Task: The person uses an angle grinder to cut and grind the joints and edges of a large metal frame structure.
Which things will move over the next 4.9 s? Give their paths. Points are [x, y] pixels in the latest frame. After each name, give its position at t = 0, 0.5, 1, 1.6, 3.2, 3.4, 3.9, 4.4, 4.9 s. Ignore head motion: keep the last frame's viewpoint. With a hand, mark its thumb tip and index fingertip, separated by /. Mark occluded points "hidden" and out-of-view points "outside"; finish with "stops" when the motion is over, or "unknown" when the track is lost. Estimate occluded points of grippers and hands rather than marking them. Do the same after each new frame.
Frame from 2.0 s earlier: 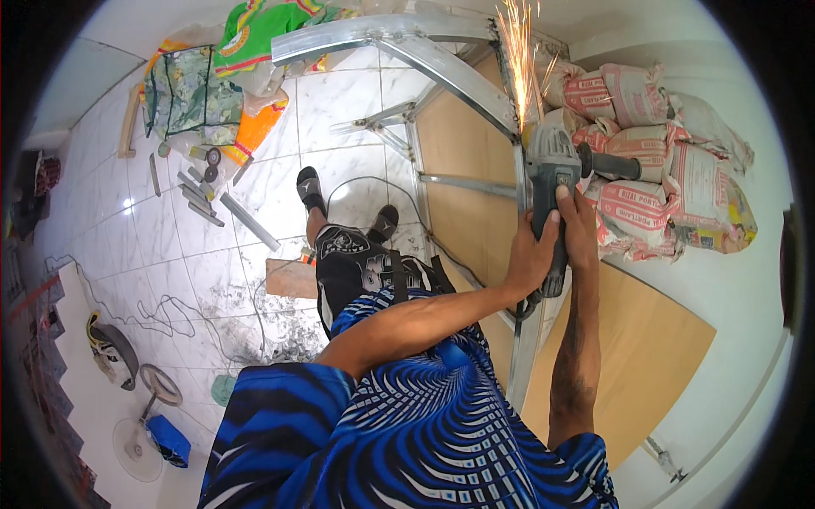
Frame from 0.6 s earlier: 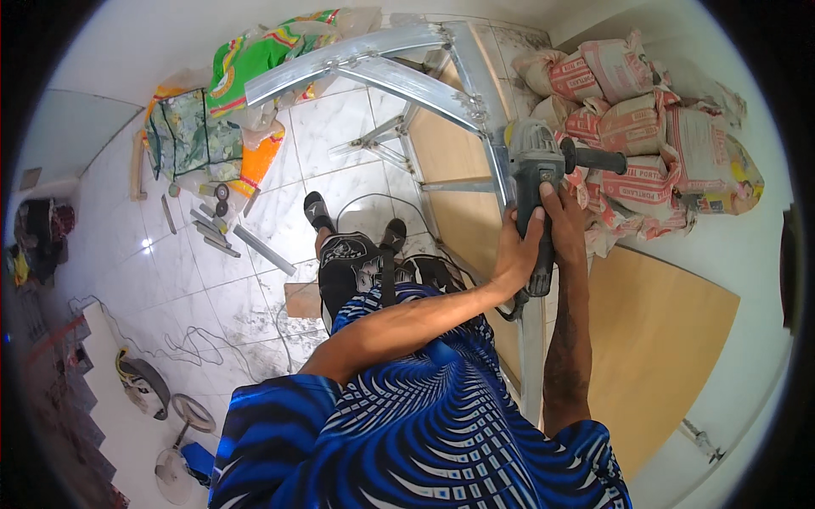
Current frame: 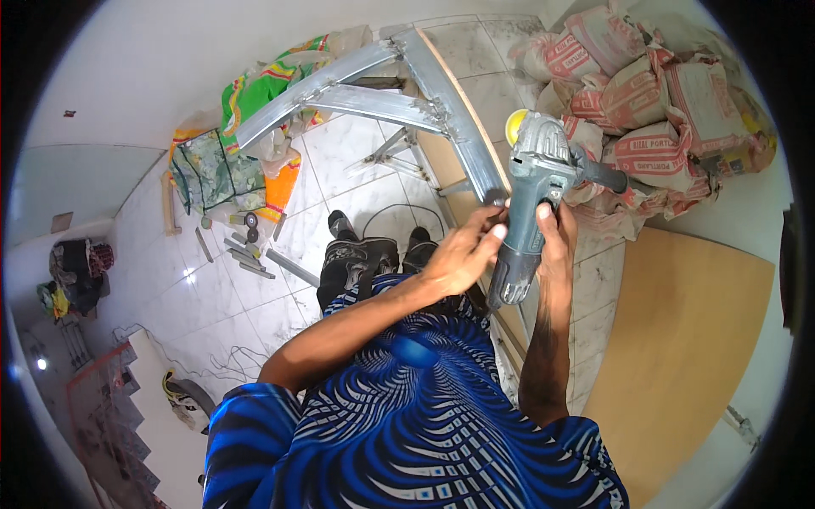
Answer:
gray angle grinder with yellow disc: [535, 196] [554, 225] [561, 237] [574, 237] [572, 230] [572, 230] [574, 227] [574, 227] [563, 221]
left hand: [500, 230]/[492, 210] [416, 226]/[414, 209] [429, 163]/[450, 121] [423, 163]/[431, 124] [425, 157]/[435, 125] [425, 142]/[432, 102] [432, 162]/[450, 119] [423, 153]/[445, 116] [424, 149]/[442, 114]
right hand: [541, 205]/[526, 189] [561, 240]/[531, 223] [573, 249]/[532, 238] [583, 251]/[547, 233] [583, 248]/[546, 230] [579, 251]/[548, 228] [579, 250]/[549, 227] [581, 249]/[549, 227] [572, 240]/[541, 221]

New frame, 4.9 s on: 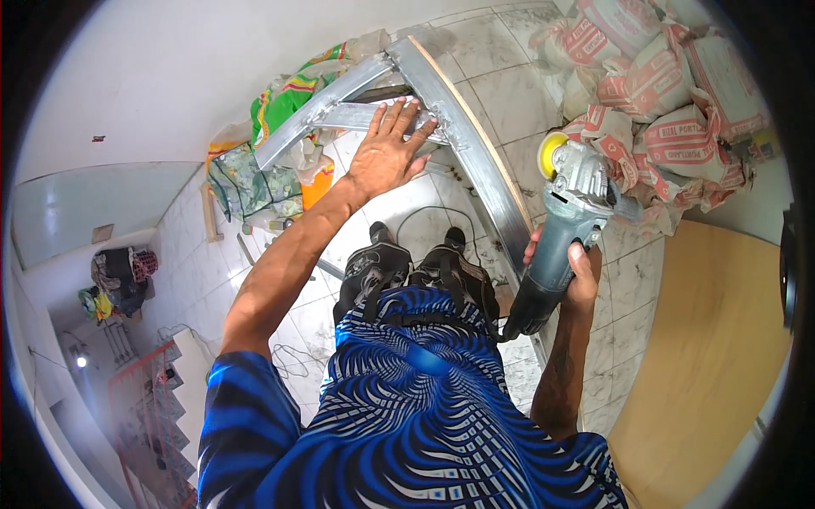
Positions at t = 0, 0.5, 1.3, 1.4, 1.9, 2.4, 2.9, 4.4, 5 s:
gray angle grinder with yellow disc: [567, 224] [543, 209] [498, 172] [501, 170] [509, 176] [512, 158] [504, 153] stops
left hand: [429, 157]/[442, 121] [435, 160]/[430, 124] [528, 226]/[500, 198] [528, 228]/[498, 195] [538, 242]/[501, 201] [552, 207]/[515, 182] [544, 193]/[515, 176] [541, 187]/[517, 171] [542, 186]/[518, 172]
right hand: [575, 245]/[545, 224] [566, 220]/[530, 205] [515, 147]/[492, 179] [521, 147]/[493, 178] [528, 156]/[501, 187] [516, 132]/[508, 162] [505, 130]/[506, 153] [497, 124]/[505, 152] [494, 123]/[506, 153]

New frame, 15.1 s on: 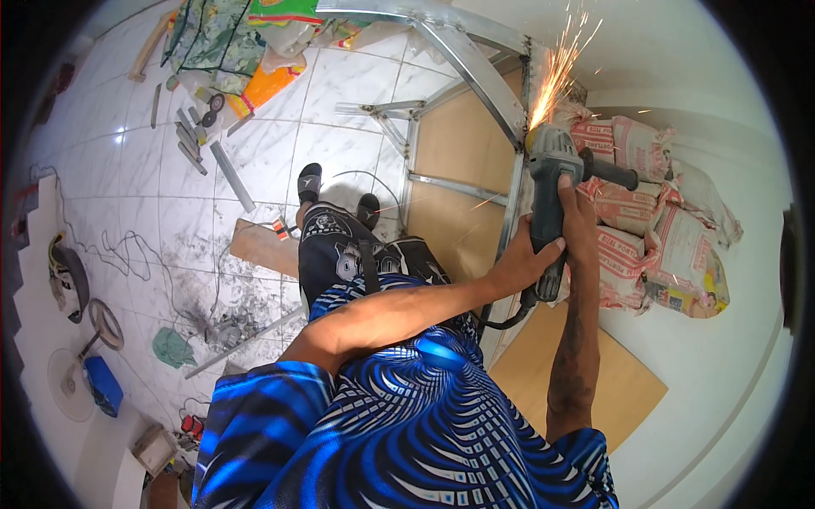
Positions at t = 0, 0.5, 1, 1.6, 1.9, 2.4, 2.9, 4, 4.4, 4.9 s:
gray angle grinder with yellow disc: [550, 195] [548, 192] [549, 189] [551, 191] [547, 187] [550, 190] [549, 194] [565, 246] [567, 257] [565, 262]
left hand: [560, 242]/[539, 216] [561, 242]/[539, 216] [561, 240]/[539, 214] [560, 237]/[541, 213] [560, 237]/[540, 212] [559, 238]/[541, 211] [560, 240]/[541, 213] [486, 148]/[512, 121] [481, 127]/[510, 99] [477, 136]/[513, 122]
right hand: [561, 175]/[552, 188] [562, 175]/[552, 186] [562, 175]/[551, 186] [563, 173]/[552, 186] [561, 170]/[550, 183] [561, 172]/[551, 186] [565, 174]/[549, 188] [590, 248]/[553, 233] [588, 266]/[555, 248] [582, 267]/[552, 252]

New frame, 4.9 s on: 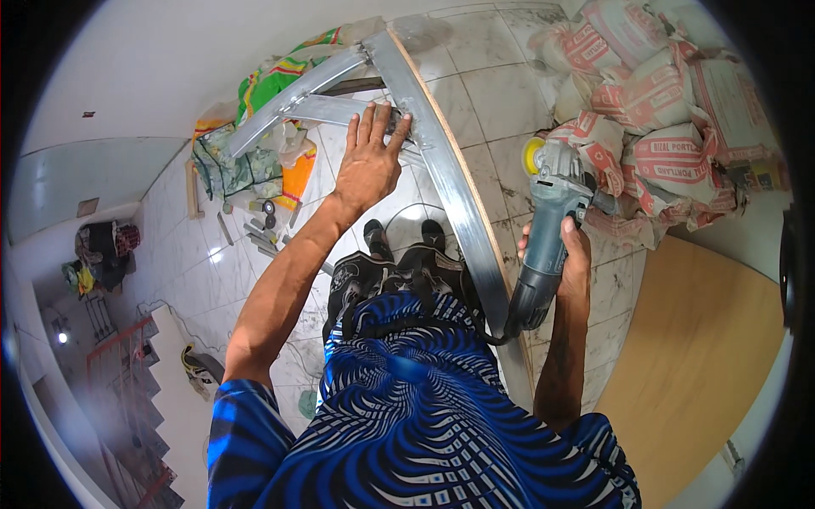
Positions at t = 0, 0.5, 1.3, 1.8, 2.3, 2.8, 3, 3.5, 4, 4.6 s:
gray angle grinder with yellow disc: [551, 220] [552, 217] [548, 218] [544, 212] [541, 212] [537, 210] [536, 207] [505, 175] [483, 155] [481, 162]
left hand: [394, 155]/[410, 120] [404, 128]/[362, 100] [384, 133]/[413, 109] [400, 113]/[371, 84] [396, 104]/[376, 72] [386, 127]/[414, 113] [384, 133]/[414, 120] [515, 213]/[488, 189] [514, 192]/[492, 169] [511, 199]/[491, 174]
right hand: [570, 218]/[538, 214] [569, 216]/[539, 212] [564, 218]/[534, 215] [560, 212]/[528, 209] [558, 213]/[527, 209] [552, 212]/[523, 208] [554, 208]/[523, 205] [524, 159]/[497, 168] [484, 139]/[483, 153] [477, 140]/[481, 156]

